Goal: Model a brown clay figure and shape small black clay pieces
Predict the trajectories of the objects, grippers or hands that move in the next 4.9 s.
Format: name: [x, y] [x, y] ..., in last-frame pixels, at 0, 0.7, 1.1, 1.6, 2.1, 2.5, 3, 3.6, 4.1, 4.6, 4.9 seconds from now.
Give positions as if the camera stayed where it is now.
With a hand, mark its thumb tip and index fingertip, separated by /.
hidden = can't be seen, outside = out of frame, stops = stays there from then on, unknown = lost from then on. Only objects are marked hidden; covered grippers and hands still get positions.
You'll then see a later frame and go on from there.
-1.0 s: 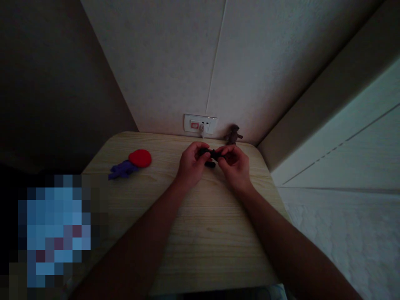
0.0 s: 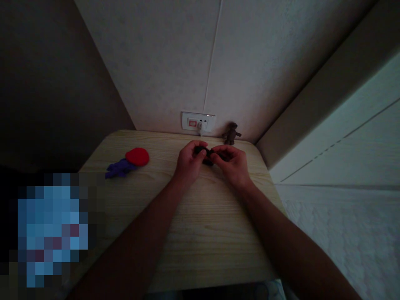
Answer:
black clay lump: [208, 152] [210, 154] [210, 153] [219, 157] [237, 150] [235, 152] [237, 154] [235, 155] [233, 159] [224, 160] [219, 161]
left hand: [207, 152]/[206, 146] [213, 153]/[211, 153] [210, 152]/[208, 150] [211, 152]/[212, 156] [193, 144]/[194, 147] [188, 149]/[194, 146] [192, 147]/[196, 155] [181, 138]/[194, 141] [198, 151]/[198, 154] [193, 147]/[191, 146] [198, 140]/[201, 139]
right hand: [210, 154]/[212, 151] [211, 156]/[217, 153] [209, 156]/[215, 152] [208, 159]/[209, 155] [228, 145]/[227, 141] [226, 140]/[224, 147] [237, 134]/[238, 157] [231, 137]/[226, 150] [230, 144]/[236, 161] unknown

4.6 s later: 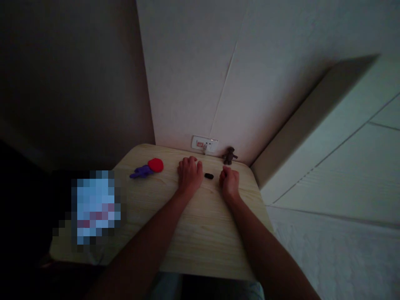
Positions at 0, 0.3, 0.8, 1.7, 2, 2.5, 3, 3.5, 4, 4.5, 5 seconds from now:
black clay lump: [222, 174] [218, 174] [212, 174] [202, 173] [203, 169] [213, 163] stops
left hand: [199, 162]/[197, 161] [204, 157]/[206, 156] [205, 160]/[212, 163] [200, 153]/[208, 159] [199, 153]/[207, 156] [216, 164]/[211, 164] [211, 166]/[209, 164] [213, 165]/[210, 165] [211, 166]/[209, 163] stops

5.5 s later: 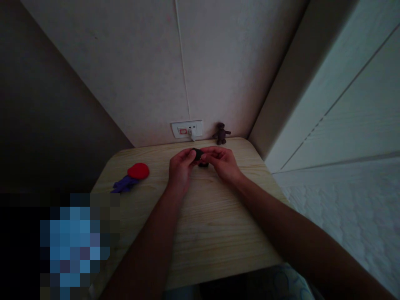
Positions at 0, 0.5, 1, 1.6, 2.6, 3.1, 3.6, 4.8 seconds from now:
left hand: [199, 150]/[197, 151] [200, 151]/[196, 151] [201, 151]/[199, 153] [207, 155]/[201, 149] [204, 154]/[201, 148] stops
right hand: [200, 155]/[200, 151] [199, 155]/[201, 157] [197, 158]/[199, 154] [205, 149]/[206, 152] [202, 155]/[199, 153] [202, 153]/[203, 160] [203, 151]/[202, 158] [208, 149]/[208, 150]

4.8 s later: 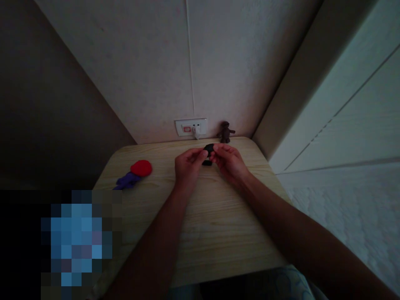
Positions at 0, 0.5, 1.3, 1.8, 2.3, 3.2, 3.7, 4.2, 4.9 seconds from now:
right hand: [214, 148]/[212, 149] [204, 154]/[206, 152] [209, 148]/[208, 149] [204, 154]/[206, 147] [204, 153]/[204, 152] [207, 149]/[210, 151] [203, 156]/[206, 154] [206, 155]/[205, 155] [210, 148]/[208, 146]

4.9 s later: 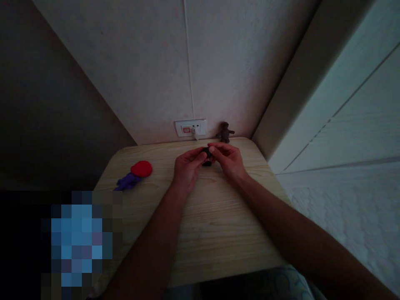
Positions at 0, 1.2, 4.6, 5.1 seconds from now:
black clay lump: [207, 152] [218, 152] hidden hidden
left hand: [210, 154]/[205, 149] [181, 149]/[192, 148] unknown

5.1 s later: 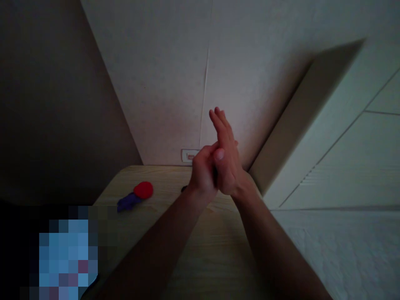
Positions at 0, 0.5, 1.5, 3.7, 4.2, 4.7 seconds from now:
left hand: [217, 139]/[235, 131] [195, 128]/[230, 128] [190, 129]/[213, 116] [180, 131]/[208, 118] unknown
right hand: [218, 153]/[209, 107] [225, 147]/[213, 108] [242, 151]/[210, 110] [213, 159]/[204, 115] [206, 166]/[202, 120] [221, 139]/[216, 117]

